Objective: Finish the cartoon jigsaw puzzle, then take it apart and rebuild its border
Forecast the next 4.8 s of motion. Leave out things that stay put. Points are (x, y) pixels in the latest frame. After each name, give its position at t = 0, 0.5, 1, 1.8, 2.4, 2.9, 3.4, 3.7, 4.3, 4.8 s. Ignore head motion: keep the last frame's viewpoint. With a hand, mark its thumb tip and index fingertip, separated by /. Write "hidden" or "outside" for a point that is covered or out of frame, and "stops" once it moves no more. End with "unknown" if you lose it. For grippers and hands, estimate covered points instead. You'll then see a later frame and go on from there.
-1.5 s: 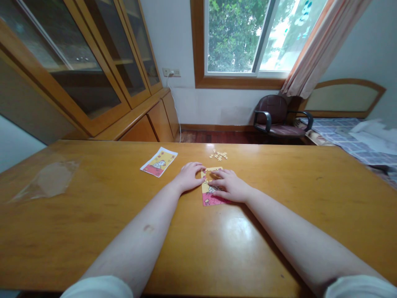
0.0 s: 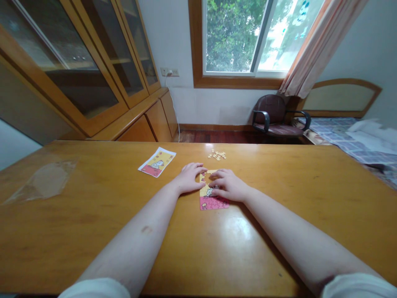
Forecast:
bunch of loose yellow puzzle pieces: (216, 156) (216, 156) (216, 156) (215, 154) (214, 156) (225, 167) (226, 170) (229, 173) (231, 177) (231, 177)
small bunch of yellow puzzle pieces: hidden hidden hidden hidden hidden (226, 155) (226, 155) (226, 155) (218, 156) (214, 161)
left hand: (204, 184)/(207, 171) (203, 175)/(204, 169) stops
right hand: (211, 193)/(209, 187) (225, 162)/(223, 158) (221, 162)/(222, 155) (219, 167)/(217, 159) (208, 160)/(209, 152) (220, 175)/(220, 165) (222, 185)/(220, 169) (227, 191)/(225, 171) (212, 169)/(213, 156) (212, 163)/(208, 162)

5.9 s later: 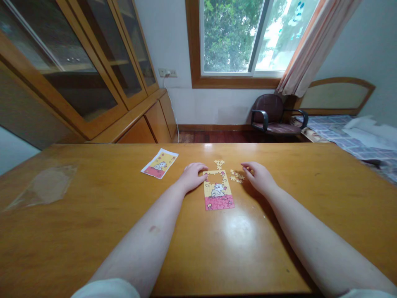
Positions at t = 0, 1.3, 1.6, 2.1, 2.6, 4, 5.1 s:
yellow puzzle piece: (238, 181) (238, 180) (236, 181) (234, 180) (234, 181) (225, 190) (222, 184)
right hand: (244, 168)/(240, 166) (240, 181)/(236, 182) (237, 181)/(236, 180) (234, 179)/(231, 180) (235, 183)/(233, 182) (227, 191)/(230, 196) (224, 191)/(223, 187)

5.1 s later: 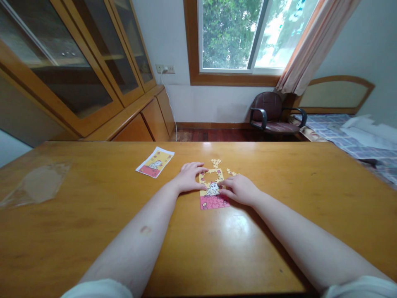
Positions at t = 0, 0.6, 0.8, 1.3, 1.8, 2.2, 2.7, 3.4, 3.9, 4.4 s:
yellow puzzle piece: hidden hidden hidden hidden (238, 178) (234, 179) (231, 180) (223, 184) (218, 188) (215, 185)
right hand: (219, 191)/(219, 187) (220, 190)/(217, 184) (220, 188)/(218, 182) (231, 174)/(230, 170) (240, 173)/(240, 176) (235, 180)/(237, 183) (235, 182)/(231, 182) (224, 188)/(224, 187) (219, 188)/(219, 190) (217, 191)/(215, 189)

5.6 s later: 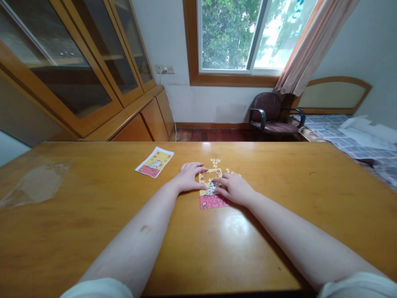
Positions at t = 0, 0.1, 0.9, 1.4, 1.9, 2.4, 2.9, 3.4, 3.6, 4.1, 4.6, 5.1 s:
yellow puzzle piece: hidden hidden (228, 170) (228, 170) (228, 170) (228, 170) (228, 173) (229, 174) (229, 175) (229, 176) (210, 171) (207, 172)
left hand: (207, 189)/(208, 171) (207, 190)/(208, 171) (207, 189)/(208, 171) (205, 176)/(206, 169) (205, 176)/(206, 170) (205, 176)/(206, 170) (204, 175)/(206, 169) stops
right hand: (215, 190)/(213, 182) (215, 190)/(213, 182) (214, 194)/(213, 183) (242, 165)/(238, 165) (239, 170)/(235, 171) (232, 174)/(228, 171) (231, 175)/(227, 173) (231, 177)/(229, 174) (231, 177)/(229, 177) (232, 178)/(232, 179) (214, 172)/(212, 172) (210, 173)/(210, 173)

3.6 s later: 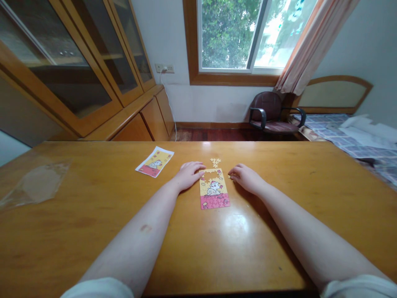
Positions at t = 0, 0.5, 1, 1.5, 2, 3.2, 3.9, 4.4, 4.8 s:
yellow puzzle piece: (230, 175) (229, 176) (210, 171) (208, 172) (208, 170) (207, 175) stops
right hand: (232, 177)/(229, 177) (233, 177)/(232, 178) (214, 171)/(212, 171) (211, 173)/(210, 173) (212, 171)/(211, 172) (211, 177)/(211, 179) (212, 178)/(209, 178) (218, 173)/(215, 173) (245, 178)/(242, 176)

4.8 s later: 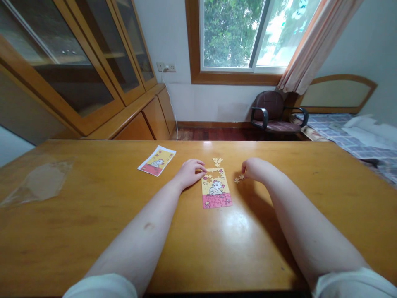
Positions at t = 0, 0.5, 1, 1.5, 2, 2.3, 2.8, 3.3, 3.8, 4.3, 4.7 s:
yellow puzzle piece: (241, 176) (239, 175) (240, 174) (242, 175) (240, 173) (238, 170) (230, 169) (210, 171) stops
right hand: (247, 177)/(244, 175) (245, 176)/(240, 176) (244, 175)/(242, 175) (245, 173)/(242, 170) (244, 178)/(242, 176) (244, 177)/(239, 173) (234, 172)/(233, 170) (213, 173)/(216, 171) (212, 172)/(213, 170) (212, 173)/(210, 172) (211, 173)/(209, 173)

